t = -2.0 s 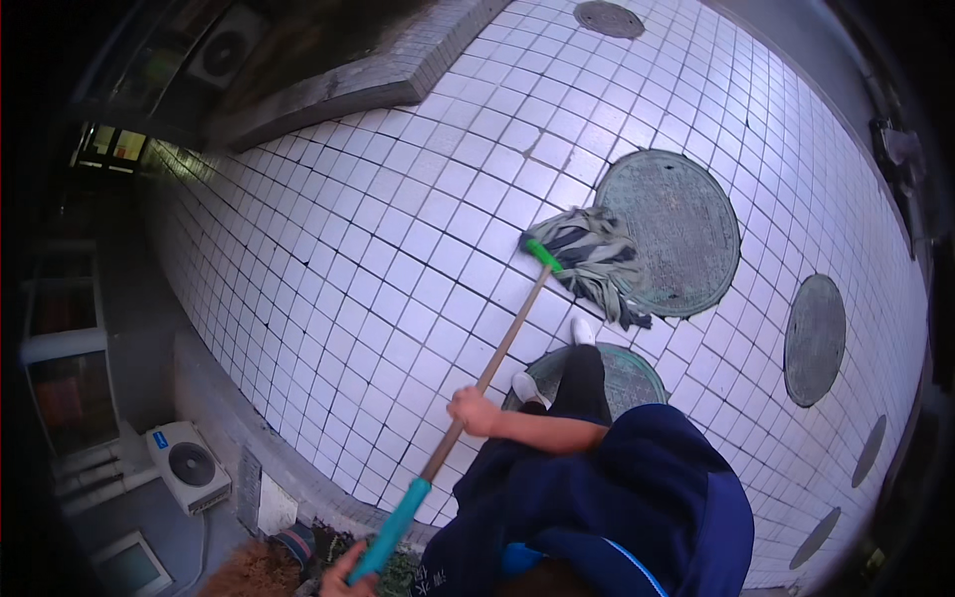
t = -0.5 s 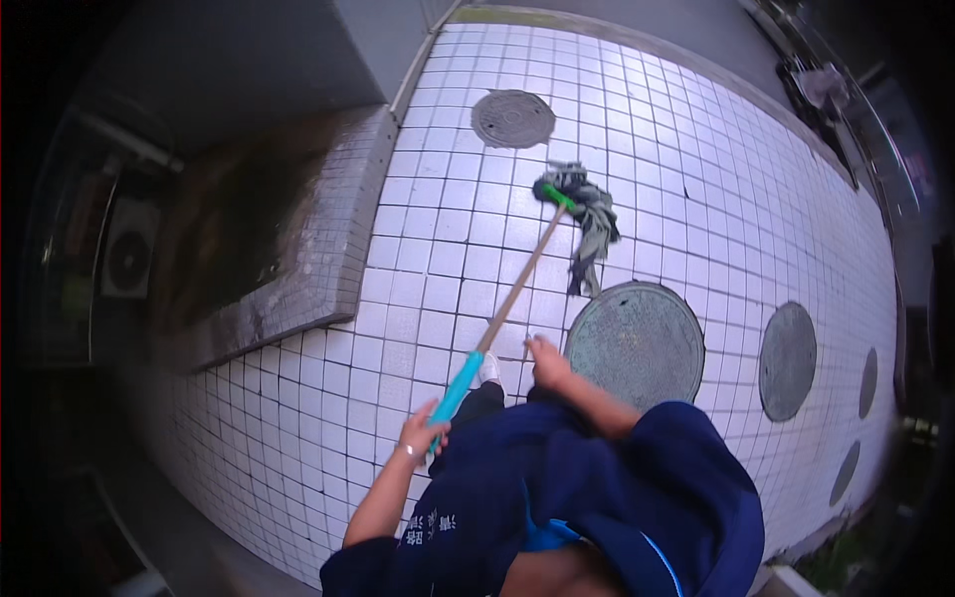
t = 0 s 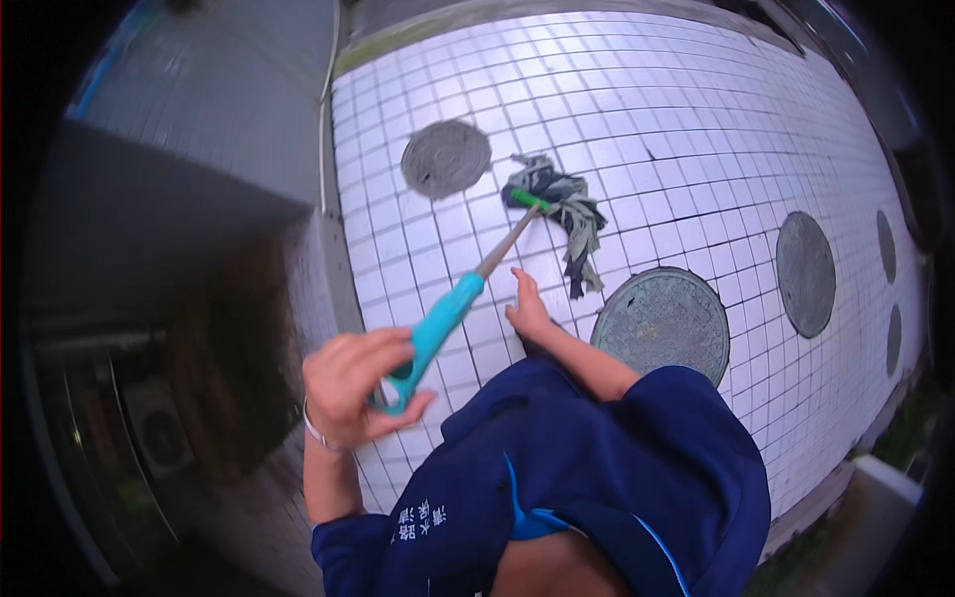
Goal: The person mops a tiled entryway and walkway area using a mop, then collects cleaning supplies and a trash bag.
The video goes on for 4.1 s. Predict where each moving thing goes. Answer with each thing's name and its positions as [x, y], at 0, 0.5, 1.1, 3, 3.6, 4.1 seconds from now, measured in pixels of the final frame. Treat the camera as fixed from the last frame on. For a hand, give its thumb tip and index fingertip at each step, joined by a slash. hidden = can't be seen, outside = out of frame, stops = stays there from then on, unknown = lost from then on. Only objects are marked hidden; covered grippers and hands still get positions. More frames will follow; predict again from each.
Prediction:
rag mop with wooden pole and teal grip: [504, 246] [460, 131] [450, 53] [613, 85] [539, 56] [528, 134]
left hand: [424, 384]/[409, 351] [251, 94]/[238, 39] outside outside outside [511, 10]/[521, 22]
right hand: [513, 307]/[518, 275] [474, 200]/[481, 180] [435, 75]/[447, 78] [577, 74]/[578, 75] outside [519, 154]/[524, 156]

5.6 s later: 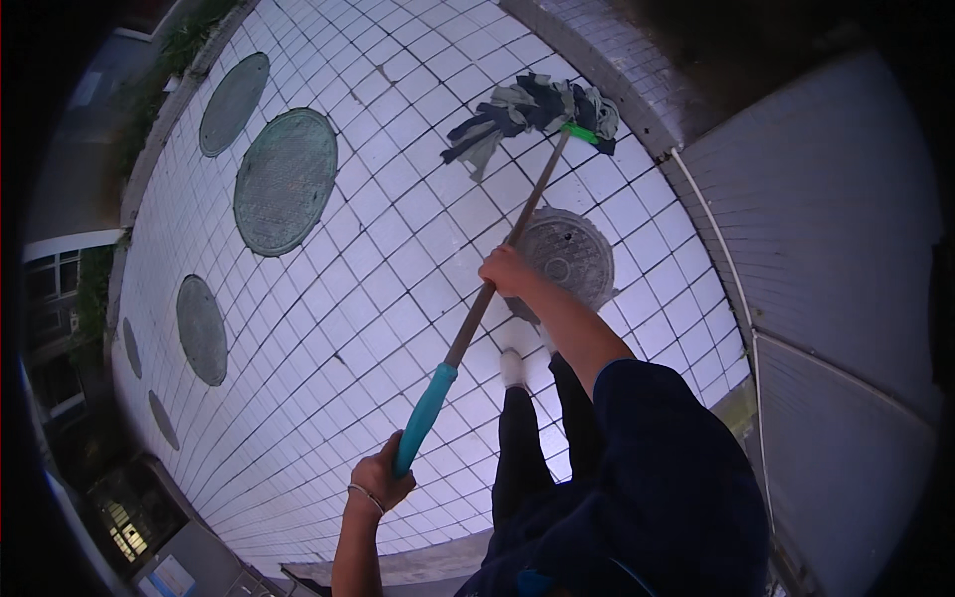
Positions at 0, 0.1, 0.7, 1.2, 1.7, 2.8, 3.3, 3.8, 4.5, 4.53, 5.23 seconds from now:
rag mop with wooden pole and teal grip: [515, 236] [529, 244] [585, 201] [724, 370] [631, 442] [579, 448] [500, 500] [533, 495] outside outside [560, 536]
left hand: [404, 475]/[396, 436] [402, 471]/[398, 432] [124, 358]/[78, 286] [669, 268]/[694, 245] [315, 405]/[311, 381] outside outside outside outside outside outside
right hand: [493, 283]/[490, 284] [504, 287]/[500, 288] [532, 217]/[527, 213] [693, 383]/[693, 379] [613, 449]/[607, 442] [563, 382]/[562, 388] [519, 475]/[518, 480] [547, 455]/[545, 458] outside outside [585, 534]/[583, 535]

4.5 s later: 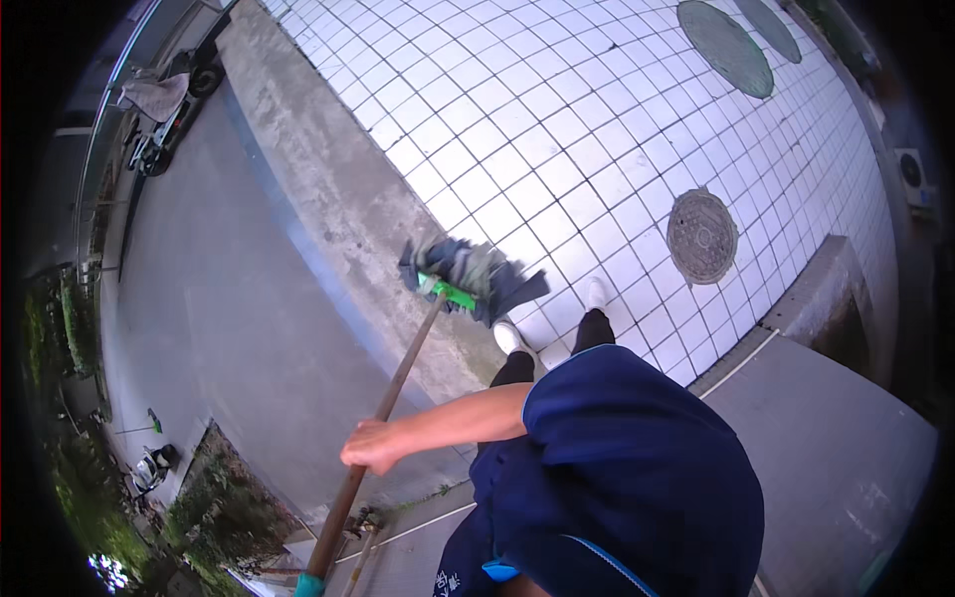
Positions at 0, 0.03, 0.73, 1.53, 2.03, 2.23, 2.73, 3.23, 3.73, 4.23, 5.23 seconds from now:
rag mop with wooden pole and teal grip: [388, 403] [380, 408] [552, 229] [479, 267] [324, 450] [334, 448] [462, 311] [457, 132] [423, 61] [486, 192] [508, 238]
left hand: outside outside [378, 434]/[386, 427] [332, 515]/[318, 483] outside outside [449, 534]/[452, 519] [413, 285]/[396, 262] [160, 107]/[172, 93] outside [304, 162]/[320, 153]
right hand: [379, 459]/[371, 456] [370, 468]/[363, 466] [528, 269]/[526, 267] [466, 307]/[462, 302] [343, 476]/[335, 478] [346, 486]/[339, 490] [468, 381]/[462, 380] [462, 154]/[458, 150] [409, 110]/[419, 106] [459, 234]/[469, 237] [483, 244]/[488, 241]

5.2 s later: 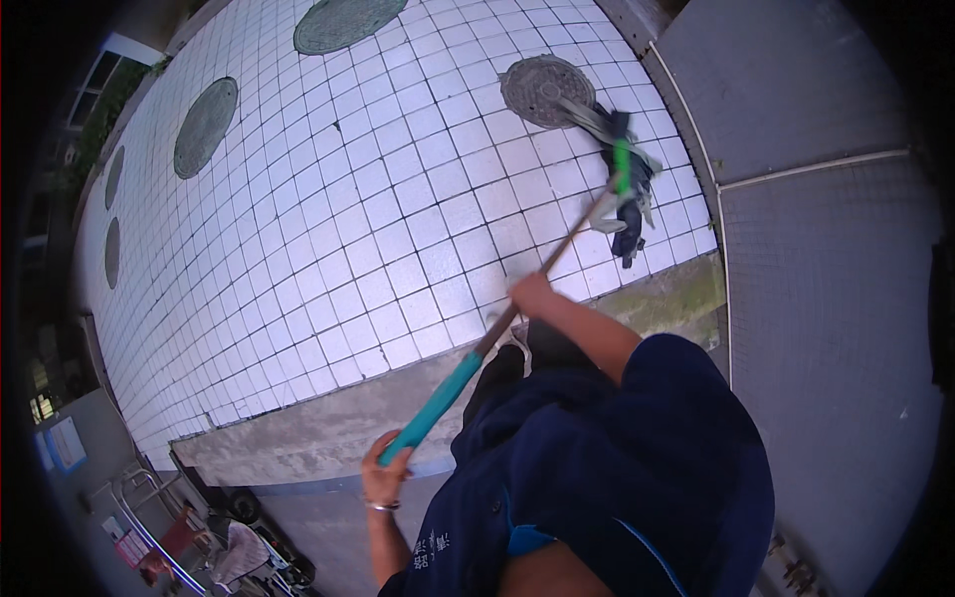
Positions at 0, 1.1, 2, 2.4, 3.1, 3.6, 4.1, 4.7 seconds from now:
rag mop with wooden pole and teal grip: [530, 290] [536, 387] [489, 318] [527, 293] [538, 389] [471, 411] [359, 386] [277, 353]
left hand: [402, 451]/[396, 433] [261, 429]/[254, 403] [222, 527]/[202, 507] outside/[373, 552] [293, 362]/[292, 331] [302, 489]/[294, 475] [369, 576]/[366, 569] [312, 505]/[329, 494]
right hand: [521, 309]/[519, 303] [537, 396]/[538, 390] [497, 313]/[497, 306] [498, 292]/[508, 284] [574, 397]/[574, 391] [519, 391]/[521, 382] [374, 392]/[372, 391] [312, 398]/[306, 400]

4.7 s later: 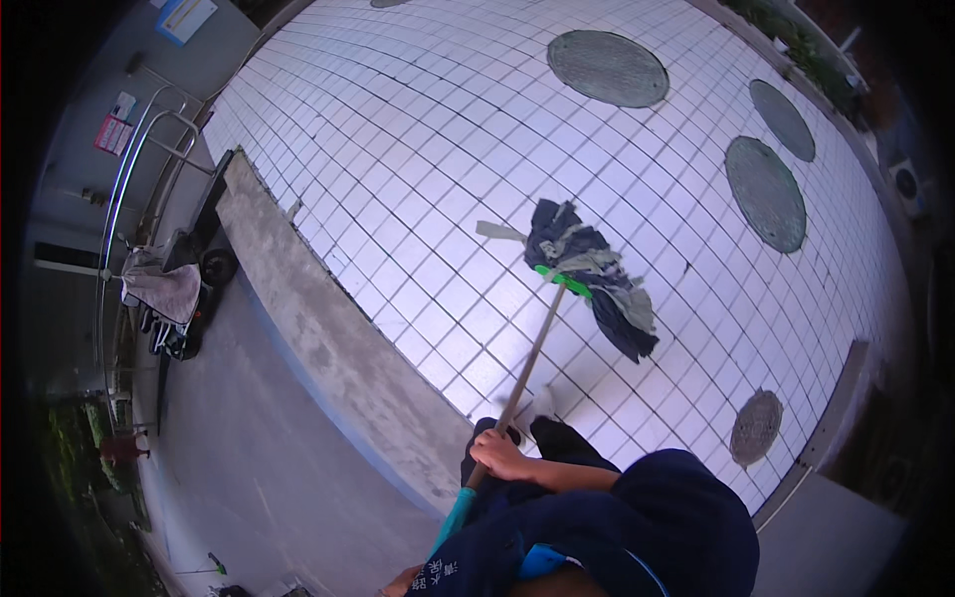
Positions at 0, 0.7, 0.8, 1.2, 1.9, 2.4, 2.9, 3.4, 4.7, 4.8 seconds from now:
rag mop with wooden pole and teal grip: [512, 406] [594, 162] [599, 138] [530, 175] [448, 259] [463, 98] [478, 30] outside [439, 100] [418, 94]
left hand: [428, 571]/[438, 562] [557, 228]/[559, 237] [576, 185]/[578, 193] [431, 266]/[441, 275] [322, 403]/[333, 401] [395, 151]/[406, 167] [450, 38]/[456, 50] outside/[509, 4] [537, 65]/[532, 90] [482, 65]/[481, 88]
right hand: [484, 459]/[479, 457] [584, 191]/[582, 185] [595, 172]/[591, 155] [533, 211]/[528, 206] [441, 325]/[440, 326] [457, 137]/[454, 134] [472, 64]/[473, 58] [512, 20]/[511, 17] [467, 119]/[468, 119] [436, 114]/[436, 114]

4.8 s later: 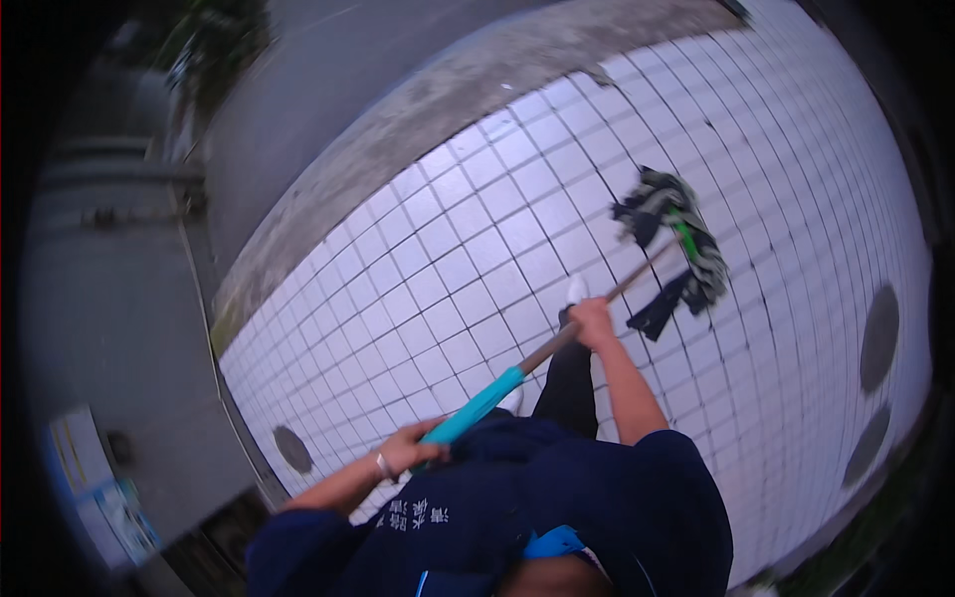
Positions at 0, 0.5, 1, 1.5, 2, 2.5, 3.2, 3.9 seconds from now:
rag mop with wooden pole and teal grip: [582, 322] [621, 213] [444, 131] [351, 39] [272, 36] [268, 47] [280, 20] outside
left hand: [442, 452]/[447, 424] [503, 291]/[504, 235] [294, 98]/[291, 96] [239, 6]/[239, 7] [135, 48]/[137, 52] [150, 121]/[151, 120] [192, 53]/[193, 55] outside
right hand: [578, 322]/[577, 322] [638, 233]/[637, 231] [513, 173]/[517, 173] [438, 85]/[440, 82] [389, 49]/[394, 47] [351, 37]/[355, 36] [346, 16]/[351, 18] outside

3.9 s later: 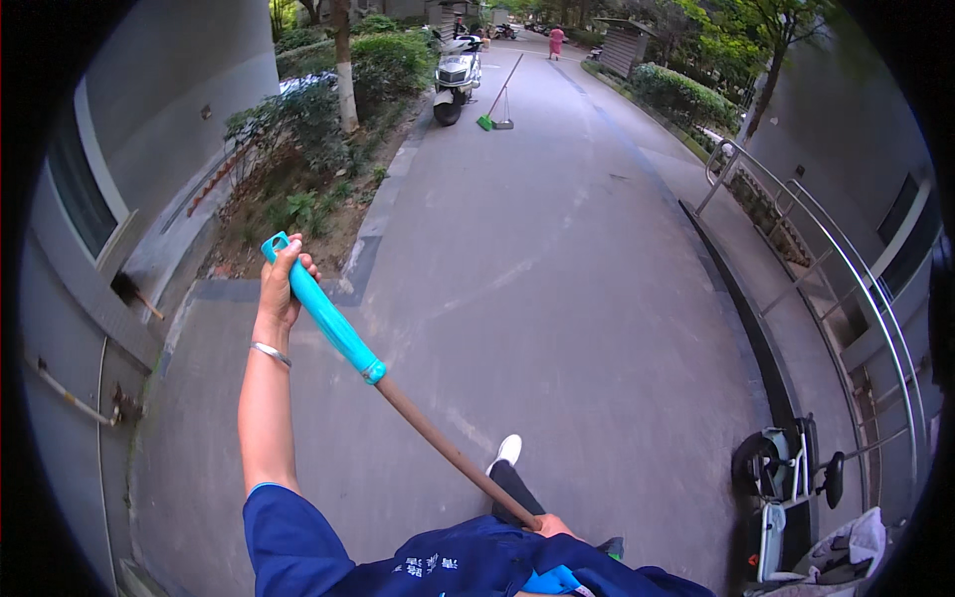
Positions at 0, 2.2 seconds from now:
rag mop with wooden pole and teal grip: [445, 448] [542, 122]
left hand: [295, 243]/[299, 238] [487, 67]/[476, 67]
right hand: [523, 530]/[528, 528] [574, 173]/[575, 177]

